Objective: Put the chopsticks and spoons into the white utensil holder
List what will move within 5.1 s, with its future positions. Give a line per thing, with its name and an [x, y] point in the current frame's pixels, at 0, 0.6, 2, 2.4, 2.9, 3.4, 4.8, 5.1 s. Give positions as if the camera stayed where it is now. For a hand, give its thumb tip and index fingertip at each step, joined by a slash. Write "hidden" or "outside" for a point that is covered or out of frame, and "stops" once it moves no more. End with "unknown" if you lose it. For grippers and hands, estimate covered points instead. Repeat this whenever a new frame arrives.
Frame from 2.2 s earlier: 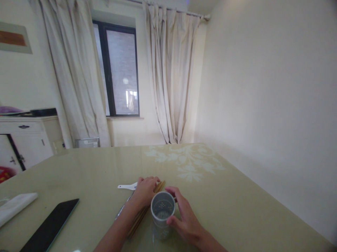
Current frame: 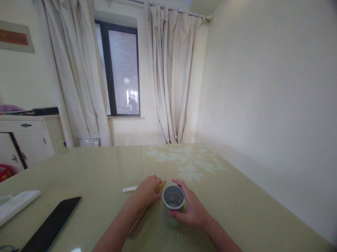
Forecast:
white utensil holder: [173, 206] [173, 203] [171, 202] [169, 207] [169, 212] [170, 214] stops
left hand: [160, 194]/[161, 188] [152, 200]/[157, 190] [123, 235]/[131, 229] [129, 226]/[134, 225] [153, 196]/[153, 198] [161, 196]/[157, 198] [151, 197]/[152, 195] [153, 200]/[152, 197]
right hand: [169, 217]/[172, 182] [170, 215]/[173, 181] [168, 213]/[169, 182] [169, 228]/[166, 188] [170, 238]/[165, 197] [177, 239]/[168, 191] [170, 167]/[170, 173] [166, 171]/[168, 183]

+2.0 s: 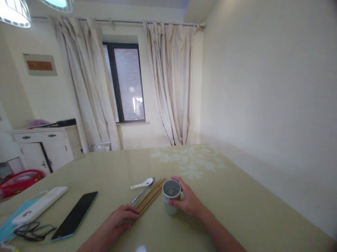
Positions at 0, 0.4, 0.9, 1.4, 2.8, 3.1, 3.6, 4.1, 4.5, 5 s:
white utensil holder: [172, 197] [170, 201] [169, 204] stops
dark wooden chopstick: hidden hidden hidden hidden hidden hidden [153, 171] [176, 160] [173, 177] [171, 181]
left hand: [132, 223]/[138, 219] [136, 216]/[141, 217] [157, 192]/[157, 194] [164, 192]/[160, 194] [156, 194]/[156, 192] [158, 197]/[156, 194] [156, 166]/[156, 170] [159, 174]/[158, 177] [155, 192]/[156, 192] [159, 195]/[158, 194]
right hand: [168, 205]/[170, 179] [168, 216]/[167, 184] [169, 224]/[166, 192] [174, 224]/[168, 186] [169, 165]/[169, 170] [166, 169]/[169, 179] [170, 156]/[169, 163] [179, 148]/[180, 156] [172, 162]/[174, 171] [169, 170]/[173, 179]

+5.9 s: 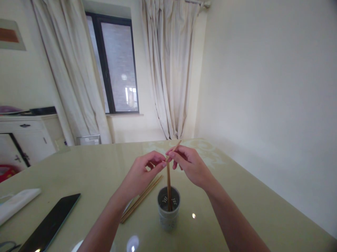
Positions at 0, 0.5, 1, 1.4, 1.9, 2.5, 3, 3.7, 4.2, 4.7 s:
wooden chopstick: [161, 166] [178, 169] [173, 181] [173, 183] hidden hidden hidden hidden hidden hidden
wooden chopstick: hidden hidden hidden [147, 192] [168, 166] [176, 180] [176, 182] hidden hidden hidden
dark wooden chopstick: hidden hidden hidden hidden hidden hidden [145, 188] [182, 165] [176, 179] [176, 180]
wooden chopstick: hidden hidden hidden hidden hidden hidden [142, 195] hidden hidden [149, 186]
left hand: [167, 163]/[167, 164] [150, 176]/[151, 179] [148, 191]/[149, 189] [149, 188]/[148, 189] [166, 161]/[165, 166] [147, 190]/[150, 189] [152, 173]/[150, 176] [168, 178]/[169, 182] [165, 185]/[167, 187] [143, 187]/[147, 188]
right hand: [169, 152]/[167, 157] [179, 148]/[180, 156] [170, 166]/[173, 174] [170, 166]/[177, 176] [175, 148]/[175, 155] [173, 163]/[178, 174] [176, 155]/[183, 167] [188, 142]/[188, 149] [177, 159]/[179, 170] [174, 163]/[179, 174]

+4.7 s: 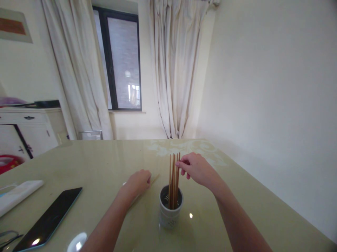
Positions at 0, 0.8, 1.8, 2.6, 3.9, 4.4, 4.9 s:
white ceramic spoon: [128, 183] [128, 183] [128, 183] [128, 183] [143, 178] [138, 180] [175, 177]
metal spoon: [130, 196] [130, 196] [130, 196] [136, 190] [171, 179] [169, 197] [169, 197]
wooden chopstick: [150, 183] [160, 168] [181, 177] [178, 180] hidden hidden hidden
left hand: [144, 184]/[147, 185] [166, 165]/[162, 166] [134, 189]/[136, 188] [138, 187]/[138, 188] [143, 176]/[144, 174] [146, 170]/[146, 171] [168, 163]/[167, 161]
right hand: [176, 163]/[181, 173] [175, 150]/[173, 153] [180, 158]/[183, 169] [176, 167]/[183, 178] [180, 163]/[179, 169] [175, 169]/[175, 175] [175, 159]/[174, 162]

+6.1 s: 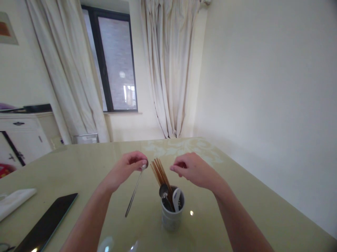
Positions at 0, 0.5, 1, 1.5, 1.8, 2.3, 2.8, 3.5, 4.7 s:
white utensil holder: [172, 210] [172, 210] [172, 210] [172, 210] [172, 210] [172, 210] [172, 210] [170, 215] [200, 172]
long metal spoon: [136, 188] [168, 188] [171, 173] [169, 177] [167, 180] [165, 195] [203, 159] stops
left hand: [148, 162]/[147, 164] [161, 155]/[158, 154] [157, 173]/[154, 177] [159, 163]/[159, 163] [162, 161]/[161, 157] [164, 159]/[163, 154] [160, 157]/[158, 156] [163, 166]/[160, 171] [159, 187]/[153, 201]
right hand: [171, 168]/[175, 176] [161, 167]/[161, 163] [175, 151]/[174, 152] [171, 154]/[170, 158] [168, 160]/[166, 163] [162, 179]/[162, 184] [186, 179]/[186, 178] [165, 214]/[173, 183] [194, 167]/[202, 163]

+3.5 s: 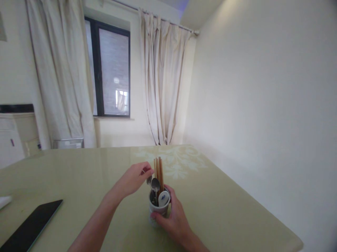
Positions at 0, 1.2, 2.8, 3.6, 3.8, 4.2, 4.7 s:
white utensil holder: [159, 209] [186, 175] [186, 176] [186, 176] [186, 175] [185, 176] [179, 178]
left hand: [154, 168]/[151, 174] [148, 190]/[142, 204] unknown
right hand: [154, 214]/[162, 186] [181, 172]/[189, 167] [138, 220]/[139, 205] [185, 171]/[198, 166] [180, 173]/[191, 166] [180, 174]/[188, 169] [176, 177]/[182, 171]

